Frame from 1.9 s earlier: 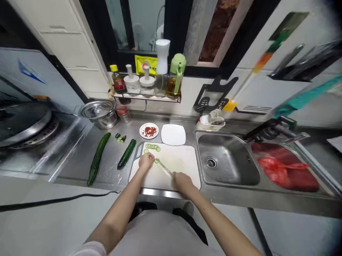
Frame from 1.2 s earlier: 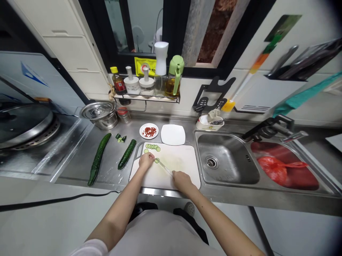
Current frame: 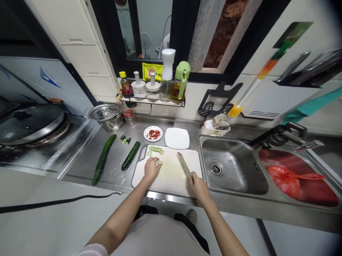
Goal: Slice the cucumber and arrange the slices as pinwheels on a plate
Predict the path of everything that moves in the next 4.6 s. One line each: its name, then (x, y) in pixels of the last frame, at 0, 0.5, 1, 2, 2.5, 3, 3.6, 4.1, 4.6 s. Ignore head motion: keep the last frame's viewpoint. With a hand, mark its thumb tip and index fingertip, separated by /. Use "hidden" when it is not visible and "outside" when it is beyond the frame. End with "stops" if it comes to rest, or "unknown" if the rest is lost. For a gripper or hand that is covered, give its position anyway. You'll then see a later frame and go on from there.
kitchen knife: (185, 168) (185, 166) (184, 166) (183, 166) (173, 175) (171, 175) (171, 175) stops
round cucumber slice: (160, 163) (153, 157) (149, 154) stops
left hand: (160, 163)/(158, 160) (151, 158)/(151, 157) (148, 154)/(149, 152) (160, 163)/(161, 162) (157, 162)/(158, 161) stops
right hand: (190, 176)/(190, 177) (189, 176)/(190, 176) (189, 176)/(189, 176) (189, 176)/(188, 175) (182, 184)/(181, 183) (181, 185)/(179, 184) (180, 184)/(178, 183) (179, 182)/(176, 180) (180, 183)/(176, 180)

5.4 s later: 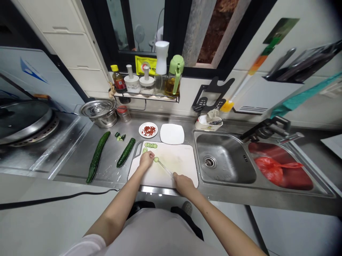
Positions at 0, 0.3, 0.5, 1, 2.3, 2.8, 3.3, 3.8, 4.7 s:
kitchen knife: (167, 171) (174, 172) (180, 164) (180, 161) (179, 161) (179, 161) (172, 168) (168, 168) (167, 167)
round cucumber slice: (156, 159) (156, 159) (157, 159) (146, 153) hidden (144, 151) stops
left hand: (152, 157)/(154, 156) (154, 157)/(154, 157) (156, 159)/(156, 158) (144, 153)/(145, 152) (155, 145)/(156, 145) (156, 156)/(158, 155) stops
right hand: (179, 180)/(175, 178) (182, 179)/(181, 179) (185, 172)/(185, 173) (185, 169)/(185, 171) (185, 170)/(184, 170) (185, 170)/(184, 170) (178, 175)/(178, 176) (176, 176)/(175, 177) (175, 176)/(173, 175)

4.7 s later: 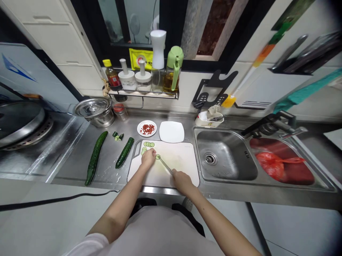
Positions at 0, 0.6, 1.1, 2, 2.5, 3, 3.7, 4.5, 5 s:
kitchen knife: (167, 167) (166, 166) (166, 166) (179, 170) (183, 159) stops
round cucumber slice: (158, 157) (157, 156) (158, 157) (158, 156) (155, 160) (145, 156) stops
left hand: (154, 154)/(155, 153) (154, 155)/(155, 154) (155, 155)/(156, 153) (158, 157)/(157, 154) (152, 159)/(154, 158) (141, 156)/(143, 154) (153, 145)/(153, 144) (159, 158)/(162, 158) (157, 157)/(158, 154)
right hand: (176, 175)/(174, 175) (175, 175)/(173, 174) (175, 175)/(173, 174) (186, 178)/(185, 179) (189, 167)/(189, 168) stops

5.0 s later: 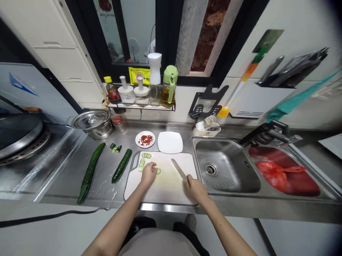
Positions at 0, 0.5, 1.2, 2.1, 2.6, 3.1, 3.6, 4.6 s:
kitchen knife: (181, 172) (170, 181) (169, 181) (168, 180) (166, 180) (167, 180) (170, 183) (181, 170)
right hand: (186, 179)/(187, 181) (177, 188)/(178, 189) (176, 189)/(176, 190) (177, 190)/(175, 190) (176, 189)/(174, 188) (179, 190)/(175, 188) (180, 194)/(178, 192) (186, 178)/(187, 180)

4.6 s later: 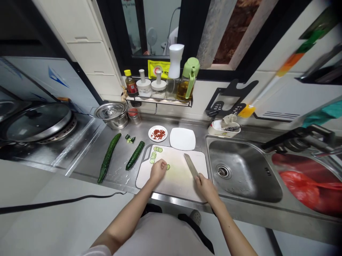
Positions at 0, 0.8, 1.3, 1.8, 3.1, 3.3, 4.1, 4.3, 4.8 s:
kitchen knife: (192, 168) (192, 168) (191, 167) (191, 167) (180, 175) (180, 175) (179, 174) stops
round cucumber slice: (167, 166) (152, 161) hidden hidden (151, 162) stops
left hand: (165, 166)/(166, 165) (149, 163)/(150, 161) (160, 151)/(160, 147) (160, 150)/(161, 149) (164, 162)/(165, 160) stops
right hand: (197, 177)/(197, 179) (195, 176)/(196, 177) (195, 176)/(195, 178) (196, 176)/(195, 177) (188, 184)/(187, 185) (188, 184)/(187, 185) (189, 183)/(187, 183) (188, 182)/(186, 182) (187, 181)/(185, 181)

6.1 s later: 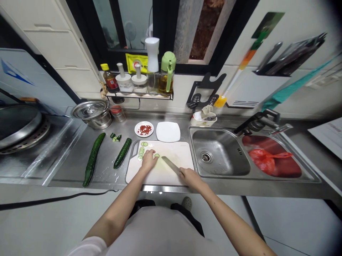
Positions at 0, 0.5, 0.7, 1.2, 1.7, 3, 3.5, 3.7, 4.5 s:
kitchen knife: (174, 166) (179, 157) (179, 156) (178, 155) (178, 155) (177, 156) (168, 165) stops
round cucumber slice: (157, 155) (158, 156) (155, 159) (139, 158) stops
left hand: (156, 156)/(155, 152) (156, 156)/(157, 155) (152, 159)/(154, 158) (136, 159)/(137, 157) (136, 160)/(138, 159) (154, 154)/(155, 153) stops
right hand: (181, 172)/(180, 173) (183, 164)/(184, 164) (183, 164)/(183, 164) (183, 163)/(183, 164) (183, 164)/(183, 164) (182, 164)/(183, 164) (174, 170)/(174, 171) (174, 170)/(174, 171) (176, 173)/(173, 171)

